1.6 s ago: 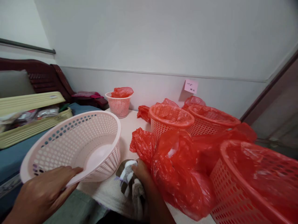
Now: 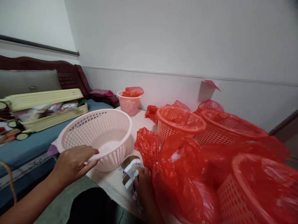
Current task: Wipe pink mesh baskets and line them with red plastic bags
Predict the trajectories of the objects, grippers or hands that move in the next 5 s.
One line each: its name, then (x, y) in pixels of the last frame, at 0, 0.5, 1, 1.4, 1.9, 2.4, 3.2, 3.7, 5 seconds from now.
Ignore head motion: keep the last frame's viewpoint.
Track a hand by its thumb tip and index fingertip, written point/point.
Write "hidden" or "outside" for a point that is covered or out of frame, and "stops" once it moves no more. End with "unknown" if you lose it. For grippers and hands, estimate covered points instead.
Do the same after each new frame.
pale pink mesh basket: (99, 139) (94, 140) (87, 139) (93, 138) (94, 136) (95, 136) (96, 135) stops
brown and white striped cloth: (131, 174) (121, 179) (112, 184) (117, 182) (117, 181) (120, 181) (120, 180) (121, 177) (104, 188)
left hand: (96, 158)/(97, 154) (97, 162)/(95, 158) (99, 156)/(96, 155) (104, 151)/(99, 151) (105, 151)/(99, 151) stops
right hand: (138, 178)/(137, 169) (138, 178)/(137, 171) (137, 178)/(136, 172) (137, 179)/(136, 170) (141, 183)/(136, 177) (141, 185)/(137, 178) (141, 179)/(138, 177) (141, 179)/(139, 177) (144, 155)/(148, 146)

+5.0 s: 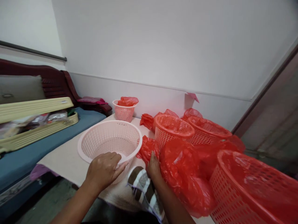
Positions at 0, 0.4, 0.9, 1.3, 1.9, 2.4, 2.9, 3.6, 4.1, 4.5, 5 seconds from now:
pale pink mesh basket: (111, 146) (110, 146) (111, 150) (103, 149) (108, 163) stops
red plastic bag: (148, 149) (151, 150) (167, 130) (136, 131) (125, 131) (103, 125) (107, 126) (106, 126) (105, 128) stops
left hand: (125, 162)/(118, 163) (124, 162)/(117, 163) (125, 169)/(118, 169) (125, 164)/(122, 159) (105, 132)/(108, 132) (85, 128)/(89, 126) (95, 128)/(102, 124) (95, 128)/(99, 121) (89, 125)/(95, 119) (76, 127)/(90, 120) (84, 127)/(92, 121)
right hand: (149, 161)/(150, 152) (157, 146)/(154, 146) (178, 126)/(178, 121) (125, 142)/(122, 136) (112, 156)/(109, 145) (116, 144)/(115, 143) (103, 153)/(105, 139) (119, 144)/(115, 144) (121, 146)/(118, 146) (120, 147)/(117, 146) (118, 147)/(117, 146)

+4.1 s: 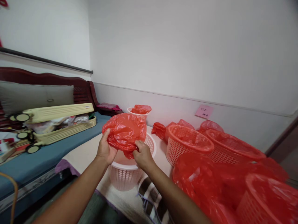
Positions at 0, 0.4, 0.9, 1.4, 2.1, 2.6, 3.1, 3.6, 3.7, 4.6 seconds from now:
red plastic bag: (125, 133) (123, 133) (123, 134) (122, 136) (124, 135) (125, 142) (133, 142) (128, 143) (127, 142) (123, 141)
left hand: (112, 129)/(116, 124) (101, 129)/(112, 125) (107, 130)/(114, 126) (107, 132)/(110, 129) (117, 150)/(118, 148) (127, 155)/(126, 159) (128, 139)/(126, 146) (128, 145)/(126, 140) (125, 142)/(124, 136) (123, 141)/(126, 137)
right hand: (136, 152)/(134, 151) (135, 152)/(134, 152) (134, 152)/(133, 152) (130, 153)/(132, 152) (135, 149)/(135, 139) (137, 149)/(134, 142) (141, 148)/(135, 138) (132, 152)/(125, 144) (132, 153)/(125, 140) (125, 156)/(128, 150)

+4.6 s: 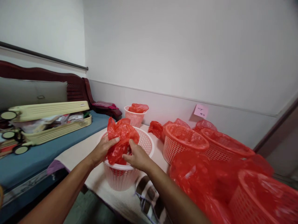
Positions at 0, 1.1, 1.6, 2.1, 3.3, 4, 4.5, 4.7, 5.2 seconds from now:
red plastic bag: (121, 140) (115, 138) (116, 137) (119, 138) (131, 140) (132, 141) (130, 142) (126, 140) (127, 148)
left hand: (122, 140)/(124, 136) (110, 136)/(107, 129) (110, 135)/(106, 128) (111, 136)/(109, 129) (119, 144)/(120, 132) (117, 151)/(116, 145) (122, 136)/(121, 134) (107, 133)/(105, 132) (110, 152)/(110, 155)
right hand: (123, 156)/(126, 150) (127, 152)/(129, 157) (129, 147)/(130, 150) unknown

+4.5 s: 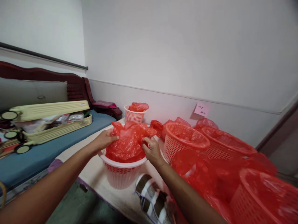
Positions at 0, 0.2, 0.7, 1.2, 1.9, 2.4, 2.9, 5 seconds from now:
pale pink mesh basket: (123, 164) (123, 164) (123, 164) (123, 164) (122, 159) (122, 159) (120, 159) (143, 155)
red plastic bag: (129, 141) (124, 139) (126, 147) (125, 147) (125, 148) stops
left hand: (121, 135)/(120, 134) (106, 132)/(104, 131) (109, 151)/(109, 154) (106, 152)/(106, 158) (106, 155)/(111, 150) (104, 159)/(112, 147) (106, 155)/(112, 147) (101, 157)/(106, 142)
right hand: (144, 144)/(142, 145) (144, 144)/(142, 144) (141, 150)/(142, 151) (144, 143)/(141, 141) (145, 145)/(143, 148) (148, 148)/(145, 153) (149, 150)/(145, 155) (152, 153)/(145, 155)

